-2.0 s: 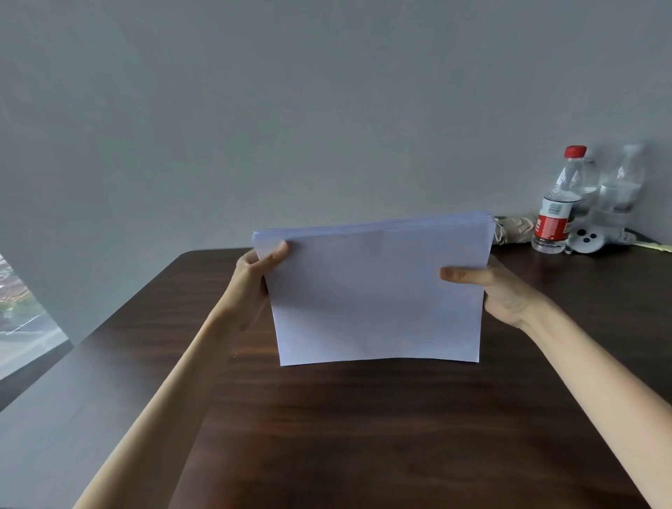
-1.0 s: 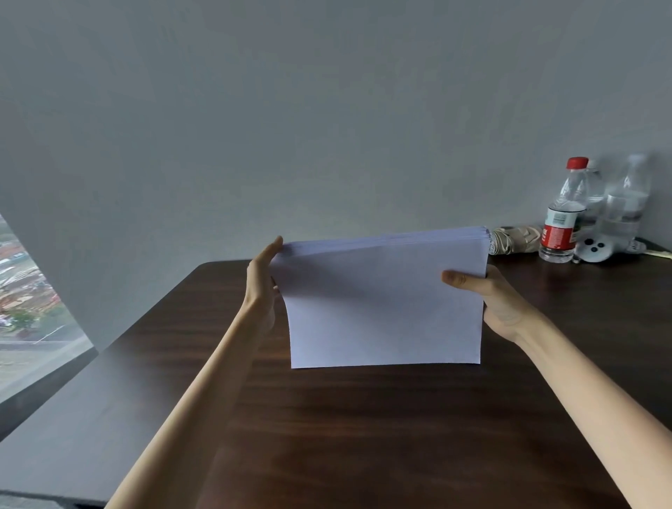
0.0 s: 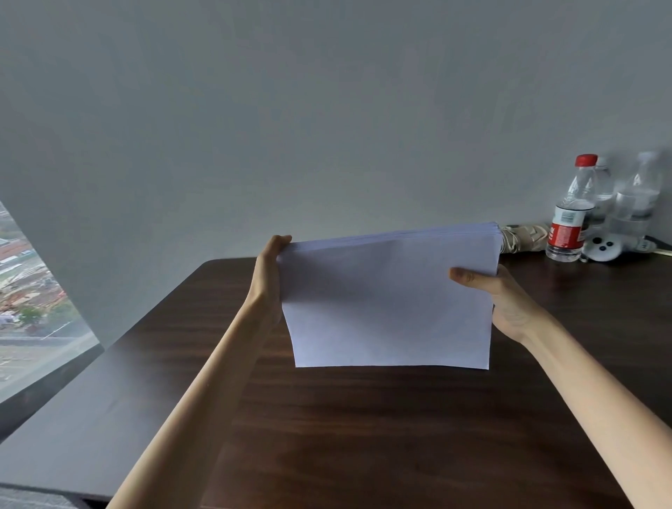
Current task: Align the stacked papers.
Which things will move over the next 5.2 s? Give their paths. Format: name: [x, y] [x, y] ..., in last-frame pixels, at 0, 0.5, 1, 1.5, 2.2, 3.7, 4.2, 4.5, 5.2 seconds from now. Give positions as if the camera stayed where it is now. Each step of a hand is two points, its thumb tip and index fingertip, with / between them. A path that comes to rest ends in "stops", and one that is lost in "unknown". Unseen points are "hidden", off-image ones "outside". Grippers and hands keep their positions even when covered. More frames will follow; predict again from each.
stack of white paper: [390, 301] [388, 302] [383, 302] [384, 305] [384, 306] [386, 293] [375, 294] [334, 291] [217, 261]
left hand: [293, 237]/[293, 257] [277, 237]/[311, 249] [319, 290]/[328, 272] [318, 289]/[328, 274] [317, 291]/[327, 278] [327, 304]/[329, 282] [319, 304]/[324, 299] [275, 291]/[285, 290] [177, 276]/[187, 289]
right hand: [459, 282]/[439, 258] [456, 280]/[440, 262] [460, 255]/[475, 218] [481, 247]/[479, 216] [468, 247]/[458, 217] [435, 294]/[441, 279] [429, 286]/[429, 271] [379, 275]/[377, 267] [260, 246]/[262, 253]

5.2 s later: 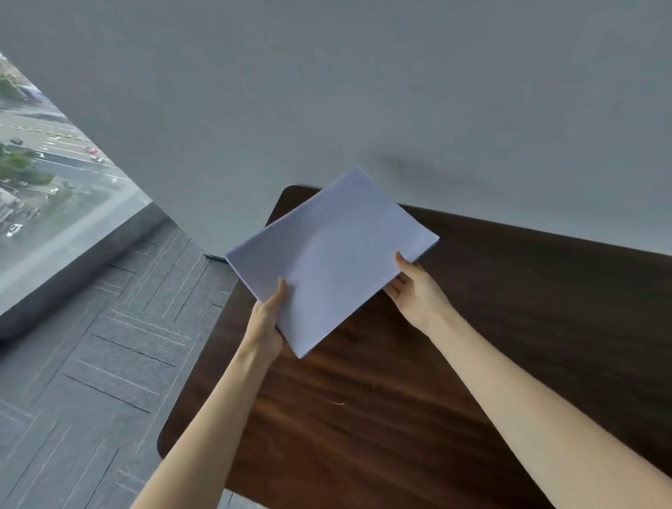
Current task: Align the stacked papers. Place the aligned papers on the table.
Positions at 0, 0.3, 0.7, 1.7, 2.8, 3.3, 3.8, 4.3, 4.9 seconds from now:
stack of white paper: [331, 257] [319, 265] [335, 278] [328, 268] stops
left hand: [289, 280]/[293, 280] [276, 282]/[283, 281] [274, 289]/[278, 286] [258, 305]/[265, 276] [258, 328]/[263, 302] [254, 321]/[262, 312] [263, 329]/[264, 282] [253, 302]/[254, 290] [267, 270]/[277, 261]
right hand: [392, 255]/[387, 250] [362, 275]/[363, 266] [379, 274]/[379, 263] [355, 330]/[378, 304] [338, 357]/[363, 327] [350, 355]/[358, 323] [346, 354]/[370, 324] [338, 358]/[362, 332] [360, 316]/[371, 303]

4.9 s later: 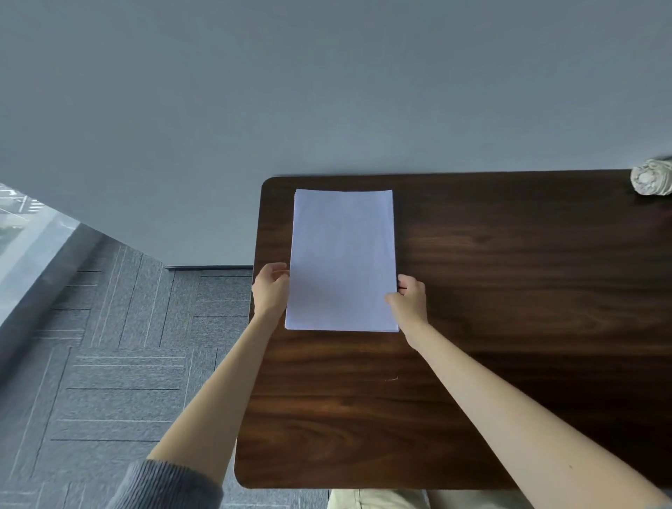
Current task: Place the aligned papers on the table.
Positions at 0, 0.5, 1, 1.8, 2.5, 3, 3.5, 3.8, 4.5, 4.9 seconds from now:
left hand: [283, 279]/[286, 266] [295, 214]/[288, 202] [293, 210]/[291, 198] [296, 205]/[287, 184] [334, 211]/[331, 190] [328, 205]/[308, 182] [299, 202]/[282, 190] [304, 207]/[285, 188] [288, 290]/[279, 273] [324, 301]/[324, 269]
right hand: [387, 297]/[391, 280] [382, 229]/[383, 223] [375, 227]/[387, 215] [381, 215]/[395, 199] [357, 215]/[363, 192] [373, 209]/[388, 188] [379, 208]/[401, 194] [376, 210]/[401, 194] [380, 297]/[400, 272] [367, 304]/[372, 269]

